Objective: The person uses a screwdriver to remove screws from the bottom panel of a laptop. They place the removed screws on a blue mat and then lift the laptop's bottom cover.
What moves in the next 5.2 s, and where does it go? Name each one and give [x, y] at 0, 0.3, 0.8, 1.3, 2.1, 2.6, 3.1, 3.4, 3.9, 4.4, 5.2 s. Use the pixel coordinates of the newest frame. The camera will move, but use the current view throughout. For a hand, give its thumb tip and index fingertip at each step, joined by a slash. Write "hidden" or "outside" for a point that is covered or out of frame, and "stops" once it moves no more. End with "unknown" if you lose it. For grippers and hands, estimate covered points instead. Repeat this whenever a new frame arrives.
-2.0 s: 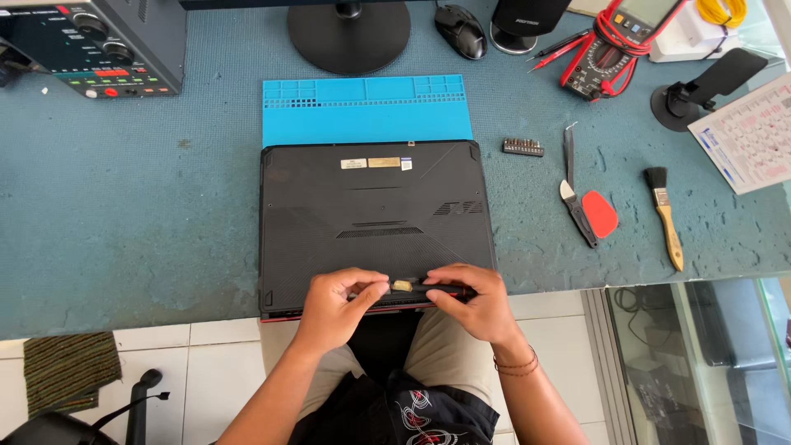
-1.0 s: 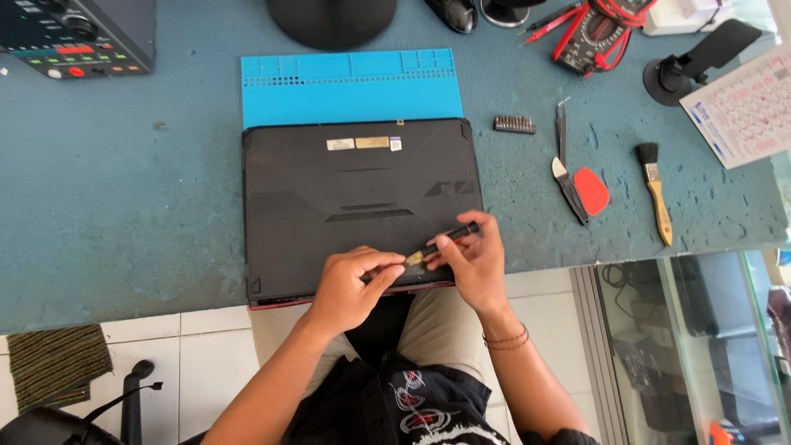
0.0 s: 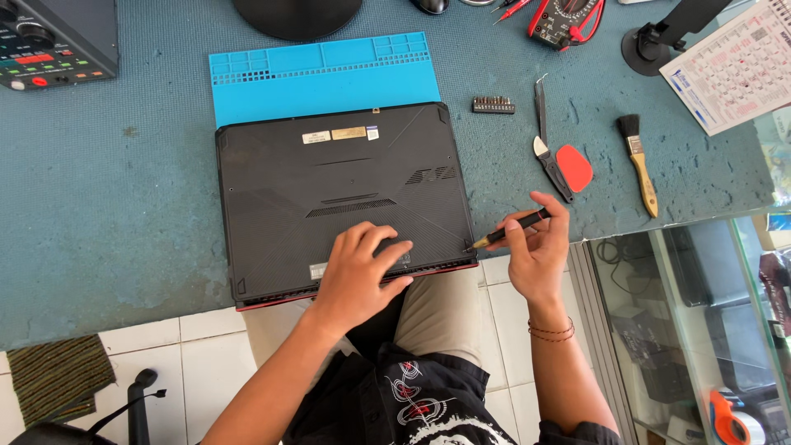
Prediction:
black precision screwdriver: [509, 230] [502, 230] [494, 240] [486, 249] [480, 249] [476, 249] [479, 246] [486, 246] stops
left hand: [406, 280]/[408, 248] [444, 278]/[453, 263] [446, 265]/[454, 263] [444, 261]/[453, 260] [438, 262]/[455, 259] [435, 261]/[458, 257] [447, 265]/[454, 259] [438, 264]/[456, 261] [426, 261]/[456, 259] [436, 265]/[455, 257] [441, 267]/[456, 256]
right hand: [516, 221]/[538, 195] [502, 224]/[520, 196] [485, 237]/[491, 216] [477, 247]/[498, 248] [470, 262]/[469, 250] [469, 253]/[479, 247] [476, 249]/[483, 243] [479, 250]/[489, 235] [479, 257]/[482, 242] [479, 255]/[484, 235] [485, 250]/[488, 237]

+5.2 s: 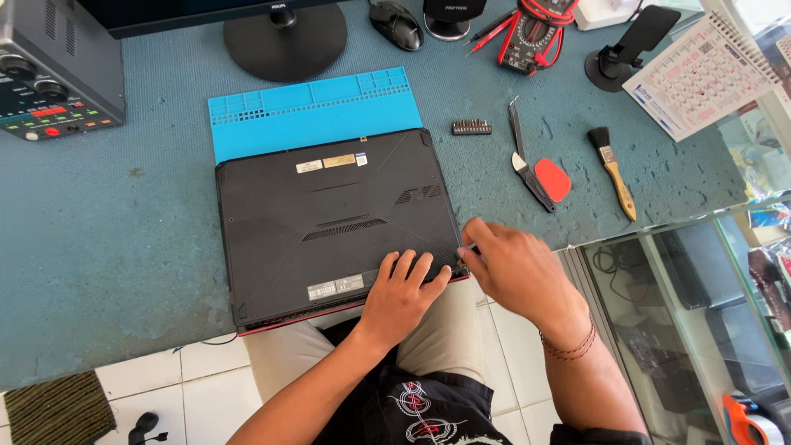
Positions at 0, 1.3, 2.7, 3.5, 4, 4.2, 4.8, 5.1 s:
black precision screwdriver: [471, 251] [475, 254] [476, 255] [471, 248] [462, 257] [457, 256] [430, 248] [433, 243]
left hand: [432, 278]/[446, 267] [436, 277]/[445, 267] [429, 275]/[445, 267] [426, 271]/[428, 265] [421, 264]/[425, 260] [421, 266]/[425, 262] [404, 263]/[410, 261] [395, 265]/[401, 262]
right hand: [472, 258]/[474, 246] [473, 261]/[473, 246] [465, 256]/[469, 245] [473, 243]/[480, 227] [457, 256]/[464, 239] [452, 259]/[456, 239] [430, 243]/[434, 214] [421, 243]/[410, 231]

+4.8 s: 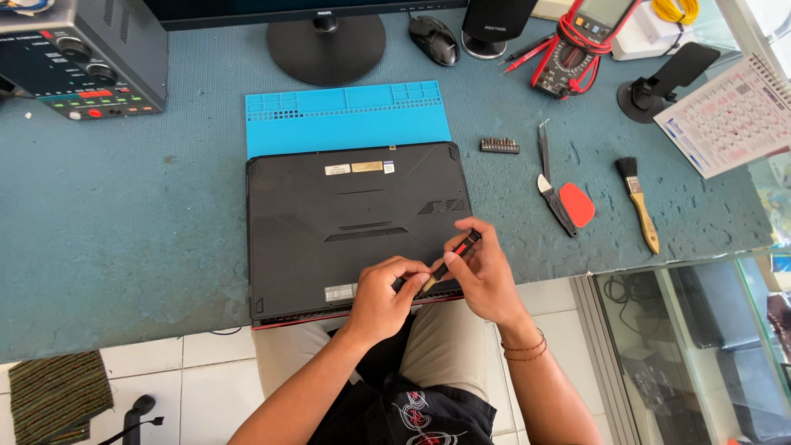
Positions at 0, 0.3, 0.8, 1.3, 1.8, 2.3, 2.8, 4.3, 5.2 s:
black precision screwdriver: [451, 260] [456, 255] [452, 262] [442, 267] [449, 270] [436, 277] [429, 284] hidden hidden
left hand: [425, 273]/[431, 271] [416, 273]/[423, 272] [435, 288]/[437, 282] [426, 288]/[427, 280] [419, 290]/[427, 282] [410, 301]/[411, 285] [410, 301]/[410, 286] stops
right hand: [452, 255]/[459, 226] [443, 255]/[433, 241] [464, 238]/[447, 240] [446, 235]/[429, 243] [443, 275]/[450, 259] [425, 275]/[438, 269] [422, 283]/[430, 284] [433, 298]/[430, 298] [424, 294]/[424, 288]

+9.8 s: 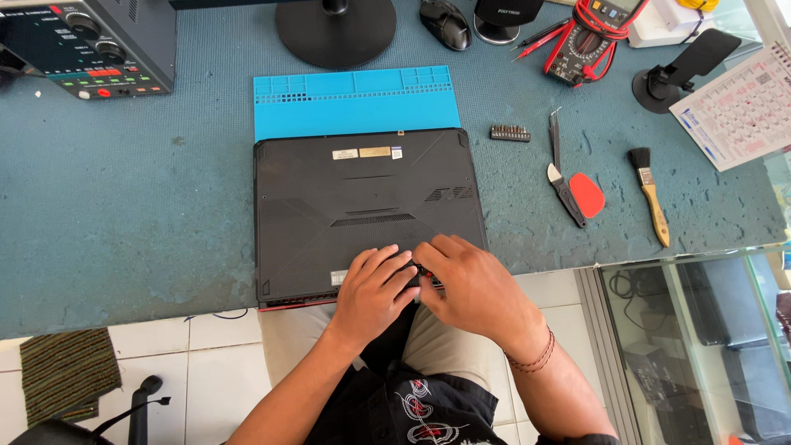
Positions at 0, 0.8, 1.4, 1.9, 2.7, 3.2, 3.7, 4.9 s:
black precision screwdriver: [429, 276] [429, 270] [465, 248] [435, 258] [373, 268] [349, 271] [405, 254] hidden
left hand: [420, 284]/[415, 269] [422, 285]/[415, 268] [409, 275]/[412, 268] [396, 269]/[402, 265] [358, 284]/[361, 269] [331, 304]/[322, 277] [189, 289]/[255, 259] [268, 306]/[262, 295]
right hand: [420, 277]/[429, 275] [422, 269]/[432, 270] [468, 233]/[478, 231] [434, 248]/[445, 249] [364, 262]/[372, 263] [339, 267]/[349, 265] [403, 235]/[411, 236] [231, 289]/[253, 289]

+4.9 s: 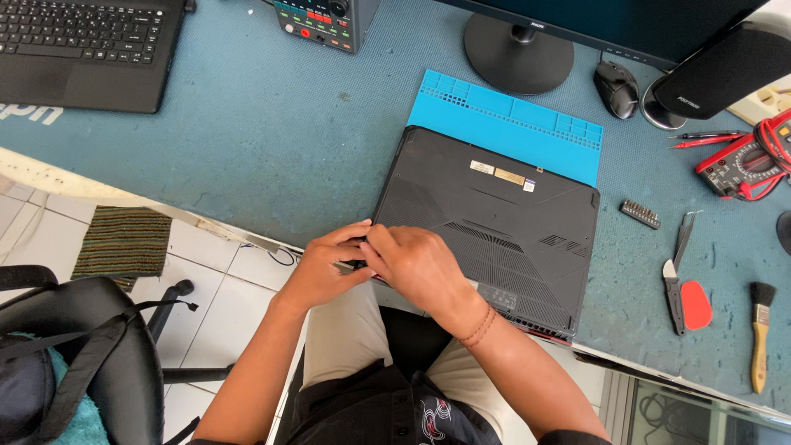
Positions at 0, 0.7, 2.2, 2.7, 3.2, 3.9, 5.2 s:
right hand: [367, 243]/[385, 252] [356, 252]/[367, 245] [378, 260]/[378, 250] [380, 261]/[373, 245] [380, 266]/[373, 249] [373, 257]/[375, 245] [373, 256]/[378, 248]

